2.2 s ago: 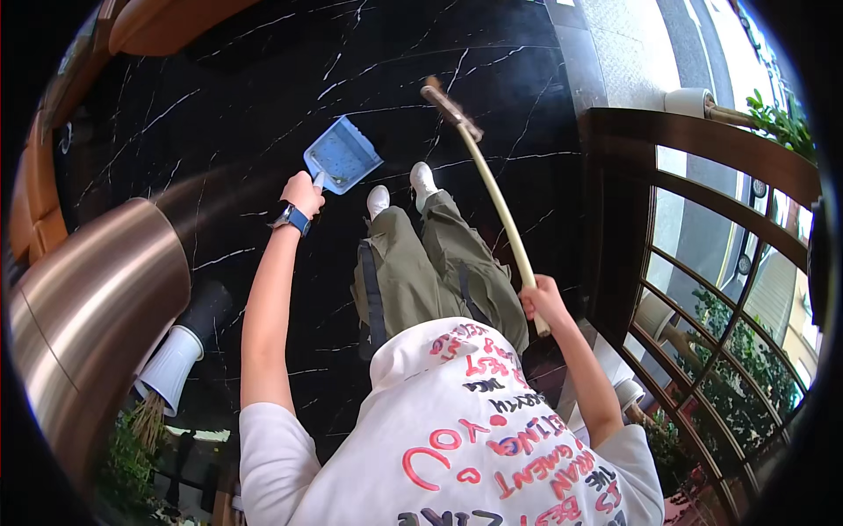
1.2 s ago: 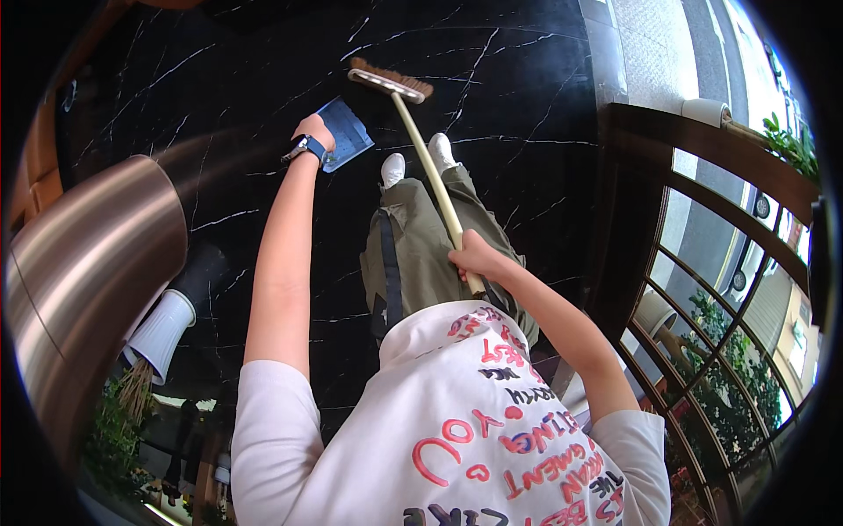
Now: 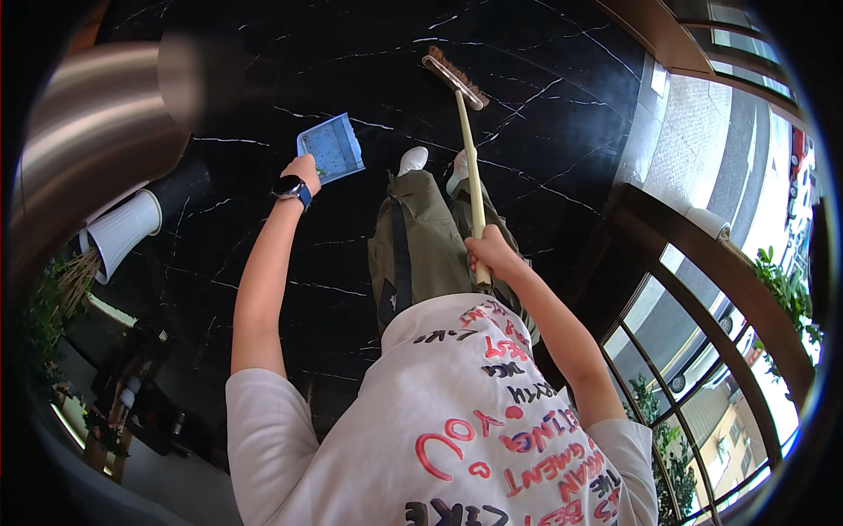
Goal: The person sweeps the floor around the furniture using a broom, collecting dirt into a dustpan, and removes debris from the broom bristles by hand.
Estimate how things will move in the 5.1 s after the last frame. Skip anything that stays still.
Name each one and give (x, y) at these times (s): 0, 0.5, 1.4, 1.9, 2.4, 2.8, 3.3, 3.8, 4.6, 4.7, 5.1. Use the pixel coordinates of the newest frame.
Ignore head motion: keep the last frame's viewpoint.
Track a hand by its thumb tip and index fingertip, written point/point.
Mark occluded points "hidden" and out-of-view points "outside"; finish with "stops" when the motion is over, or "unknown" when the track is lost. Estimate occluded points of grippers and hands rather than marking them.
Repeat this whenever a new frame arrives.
broom with cream handle and brown bristles: (470, 155) (406, 188) (554, 131) (623, 82) (591, 19) (636, 41) (700, 96) (677, 69) (624, 39) (618, 33) (580, 26)
blue long-handled dustpan: (331, 149) (325, 151) (352, 113) (360, 48) outside outside outside outside outside outside outside
left hand: (310, 177)/(310, 171) (318, 167)/(320, 166) (313, 187)/(313, 200) (318, 123)/(317, 130) (287, 37)/(283, 43) outside outside outside outside outside outside
right hand: (467, 243)/(473, 248) (433, 271)/(442, 270) (575, 239)/(585, 243) (619, 144)/(624, 150) (594, 80)/(596, 86) (636, 88)/(639, 91) (698, 120)/(702, 123) (660, 76)/(661, 77) (592, 56)/(593, 63) (589, 55)/(591, 62) (583, 90)/(586, 95)

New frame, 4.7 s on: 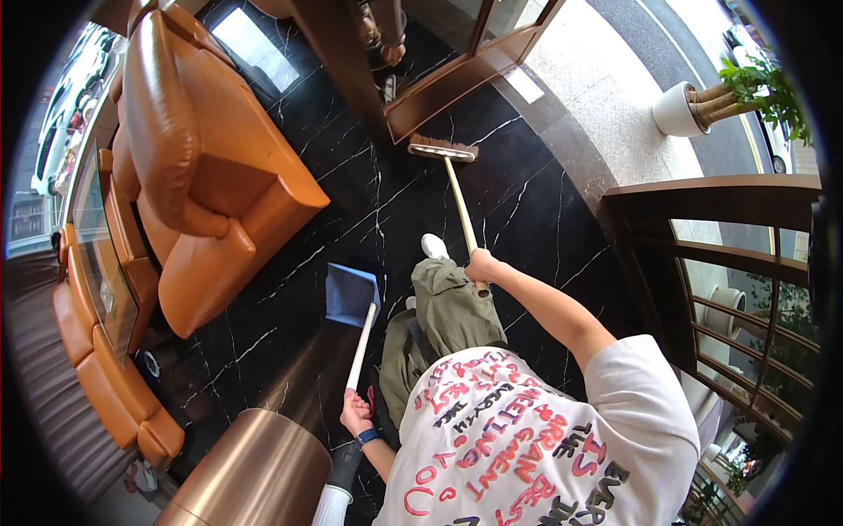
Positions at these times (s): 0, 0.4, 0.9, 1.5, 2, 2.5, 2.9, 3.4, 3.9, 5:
broom with cream handle and brown bristles: (460, 203) (438, 255) (449, 285) (431, 208) (427, 301) (443, 385) (448, 379) (429, 403) (430, 430) (401, 447)
blue long-handled dustpan: (352, 296) (349, 332) (342, 374) (348, 376) (374, 404) (392, 420) (387, 411) (380, 400) (383, 406) (389, 414)
left hand: (350, 391)/(354, 393) (359, 408)/(363, 413) (366, 422)/(371, 426) (399, 444)/(403, 444) (420, 455)/(424, 454) (413, 456)/(418, 461) (402, 435)/(405, 440) (391, 417)/(386, 417) (391, 433)/(389, 436) (398, 431)/(396, 433)
right hand: (468, 274)/(476, 275) (493, 317)/(498, 309) (530, 335)/(533, 335) (476, 242)/(480, 244) (480, 337)/(487, 336) (508, 398)/(512, 397) (504, 398)/(511, 399) (470, 432)/(477, 429) (492, 445)/(495, 444) (449, 451)/(452, 450)

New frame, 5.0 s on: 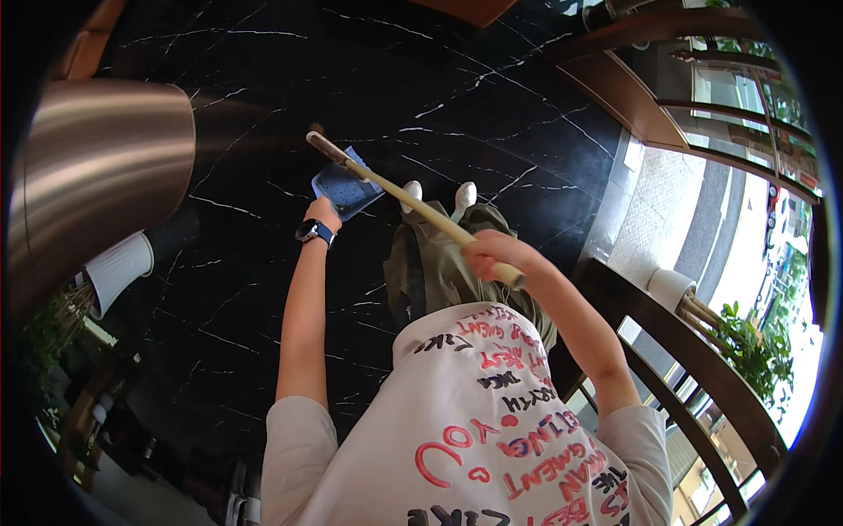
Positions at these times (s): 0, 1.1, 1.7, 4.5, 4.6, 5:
broom with cream handle and brown bristles: (406, 199) (420, 18) outside hidden hidden hidden
blue long-handled dustpan: (346, 188) (260, 130) (198, 54) hidden hidden hidden
left hand: (331, 215)/(325, 216) (248, 184)/(253, 190) (162, 71)/(163, 73) unknown
right hand: (467, 254)/(475, 255) (479, 32)/(489, 32) outside unknown

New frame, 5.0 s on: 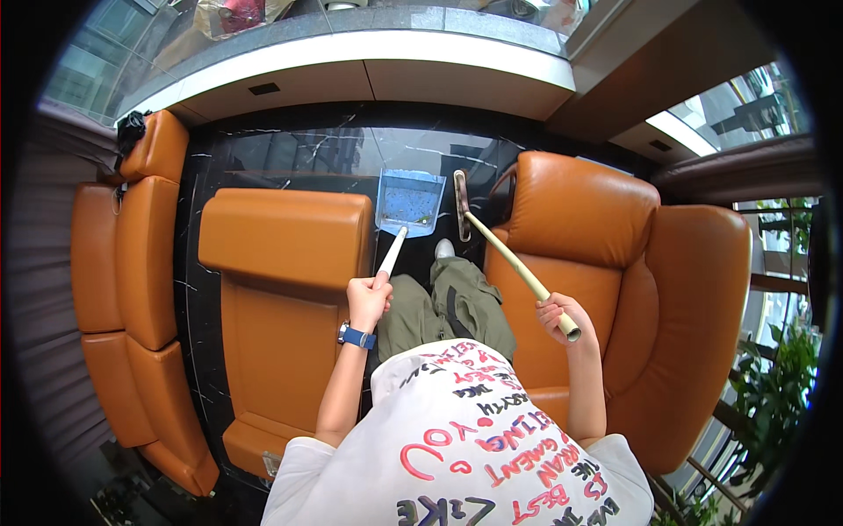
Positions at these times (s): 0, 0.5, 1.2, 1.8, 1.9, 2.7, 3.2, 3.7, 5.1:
broom with cream handle and brown bristles: (506, 251) (519, 156) (511, 117) (497, 119) (495, 120) (487, 134) (530, 130) (534, 115) (469, 163)
blue long-handled dustpan: (408, 204) (397, 144) (345, 163) (327, 158) (330, 158) (336, 154) stops
left hand: (388, 285)/(388, 296) (355, 170)/(351, 185) (313, 176)/(310, 184) (295, 177)/(292, 184) (293, 176)/(289, 183) (498, 163)/(488, 179) (514, 157)/(511, 159) (512, 136)/(506, 135) (481, 205)/(477, 211)
right hand: (545, 300)/(549, 303) (555, 195)/(564, 200) (563, 145)/(556, 145) (559, 140)/(553, 139) (557, 139)/(551, 140) (494, 161)/(500, 163) (507, 140)/(506, 146) (492, 98)/(494, 105) (498, 244)/(498, 239)

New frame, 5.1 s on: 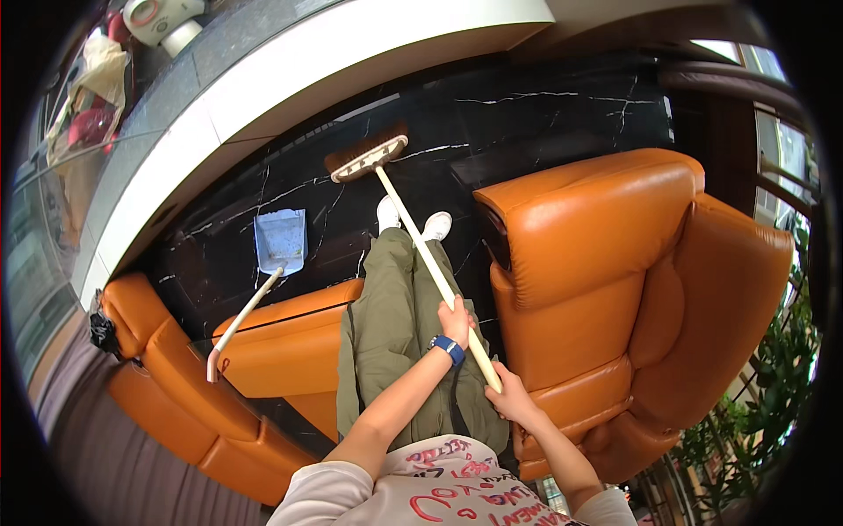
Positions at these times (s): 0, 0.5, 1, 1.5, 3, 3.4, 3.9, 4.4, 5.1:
broom with cream handle and brown bristles: (418, 239) (391, 207) (465, 260) (482, 240) (367, 249) (246, 250) (203, 247) (270, 204) (245, 207)
left hand: (458, 293)/(457, 302) (429, 250)/(433, 259) (507, 317)/(507, 323) (507, 284)/(503, 291) (437, 275)/(444, 287) (290, 241)/(297, 247) (228, 230)/(233, 231) (319, 191)/(332, 198) (290, 191)/(300, 191)
right hand: (488, 389)/(486, 368) (456, 344)/(460, 327) (522, 410)/(524, 395) (507, 381)/(514, 377) (494, 390)/(488, 369) (333, 317)/(330, 302) (238, 251)/(246, 252) (356, 225)/(371, 235) (325, 263)/(323, 252)

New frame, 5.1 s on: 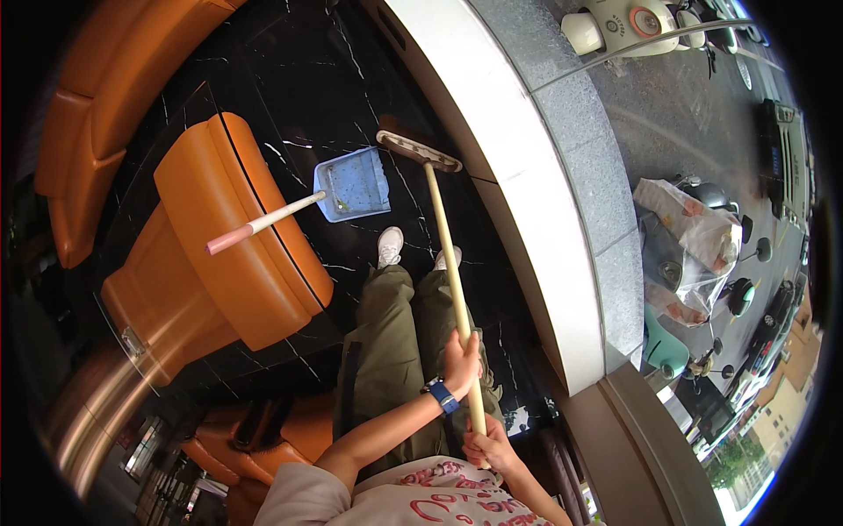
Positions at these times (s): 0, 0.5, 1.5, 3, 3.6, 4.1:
broom with cream handle and brown bristles: (450, 263) (397, 184) (257, 12) (312, 18) outside outside
left hand: (477, 334)/(474, 336) (447, 256)/(452, 258) (301, 10)/(311, 17) (349, 32)/(358, 44) outside (328, 1)/(331, 12)
right hand: (468, 437)/(470, 429) (475, 379)/(478, 370) (323, 1)/outside (348, 38)/(358, 38) outside outside/(318, 3)

